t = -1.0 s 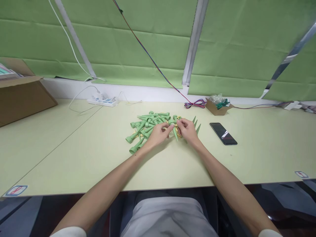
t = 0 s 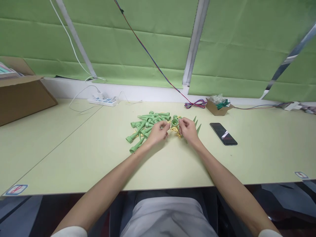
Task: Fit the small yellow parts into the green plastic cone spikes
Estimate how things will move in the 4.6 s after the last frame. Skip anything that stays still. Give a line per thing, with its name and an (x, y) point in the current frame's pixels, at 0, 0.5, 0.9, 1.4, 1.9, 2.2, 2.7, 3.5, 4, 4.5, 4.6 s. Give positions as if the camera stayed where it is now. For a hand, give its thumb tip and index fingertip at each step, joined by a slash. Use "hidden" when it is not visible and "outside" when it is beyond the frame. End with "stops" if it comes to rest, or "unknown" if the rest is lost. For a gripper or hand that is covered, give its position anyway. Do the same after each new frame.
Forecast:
left hand: (172, 123)/(169, 129) (174, 121)/(174, 128) (178, 128)/(171, 134) (175, 130)/(173, 131) (172, 130)/(174, 127) (173, 126)/(170, 127) (177, 124)/(175, 133) (173, 130)/(176, 125) (170, 129)/(176, 123) (173, 120)/(172, 132) (174, 120)/(173, 132)

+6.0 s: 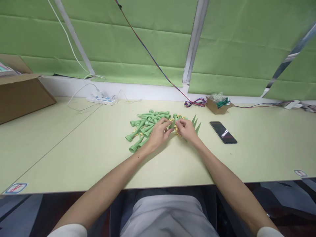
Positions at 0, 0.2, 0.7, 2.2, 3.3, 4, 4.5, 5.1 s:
left hand: (173, 129)/(173, 127) (173, 128)/(174, 125) (172, 120)/(171, 131) (175, 129)/(171, 126) (173, 120)/(175, 128) (179, 129)/(172, 131) (174, 130)/(172, 130) (173, 130)/(178, 126)

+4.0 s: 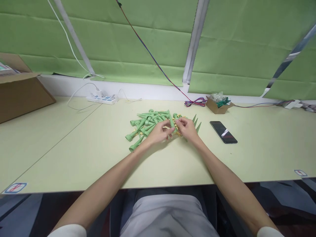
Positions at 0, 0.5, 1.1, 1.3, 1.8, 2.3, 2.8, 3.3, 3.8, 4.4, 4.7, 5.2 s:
green cone spike: (172, 122) (173, 124) (174, 126) (173, 125) (174, 123) (175, 129) (174, 124) (174, 123) (174, 127) (172, 124) (172, 124) (175, 123)
left hand: (179, 128)/(172, 131) (174, 129)/(172, 130) (173, 129)/(178, 125) (172, 128)/(175, 124) (173, 119)/(172, 131) (179, 125)/(172, 132) (174, 129)/(174, 125) (173, 120)/(171, 128) (177, 123)/(174, 129) (174, 128)/(173, 125) (173, 128)/(174, 124) (174, 120)/(175, 134)

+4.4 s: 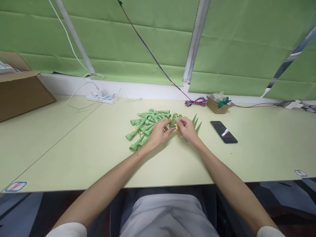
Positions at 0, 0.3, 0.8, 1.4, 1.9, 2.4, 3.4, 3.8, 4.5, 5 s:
green cone spike: (172, 123) (172, 124) (175, 123) (176, 128) (173, 123) (174, 123) (173, 121) (174, 123) (176, 125) (175, 127)
left hand: (174, 128)/(174, 125) (173, 128)/(174, 123) (174, 119)/(175, 134) (178, 127)/(173, 131) (174, 128)/(173, 126) (171, 127)/(170, 124) (176, 128)/(174, 123) (173, 128)/(176, 122) (177, 121)/(175, 130) (177, 127)/(172, 128)

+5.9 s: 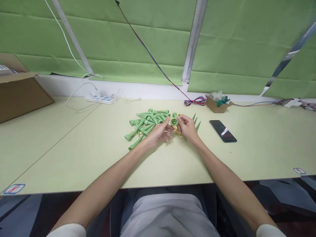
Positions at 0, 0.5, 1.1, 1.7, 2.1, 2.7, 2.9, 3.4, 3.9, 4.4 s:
left hand: (172, 117)/(174, 129) (178, 125)/(174, 130) (174, 128)/(173, 126) (172, 123)/(169, 125) (174, 120)/(175, 132) (178, 127)/(172, 130) (175, 128)/(172, 126) (174, 125)/(171, 125) (173, 121)/(173, 125) (177, 126)/(172, 128)

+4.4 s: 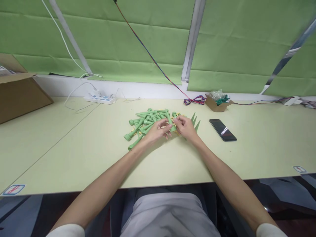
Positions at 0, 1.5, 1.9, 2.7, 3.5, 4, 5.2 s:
left hand: (176, 126)/(172, 127) (177, 127)/(171, 127) (176, 127)/(169, 127) (174, 124)/(172, 125) (171, 120)/(169, 128) (169, 120)/(168, 130) (169, 119)/(166, 130)
right hand: (171, 118)/(176, 125) (173, 120)/(177, 125) (172, 120)/(176, 126) (172, 118)/(176, 126) (166, 126)/(174, 127) (166, 129)/(173, 131) (164, 128)/(173, 132)

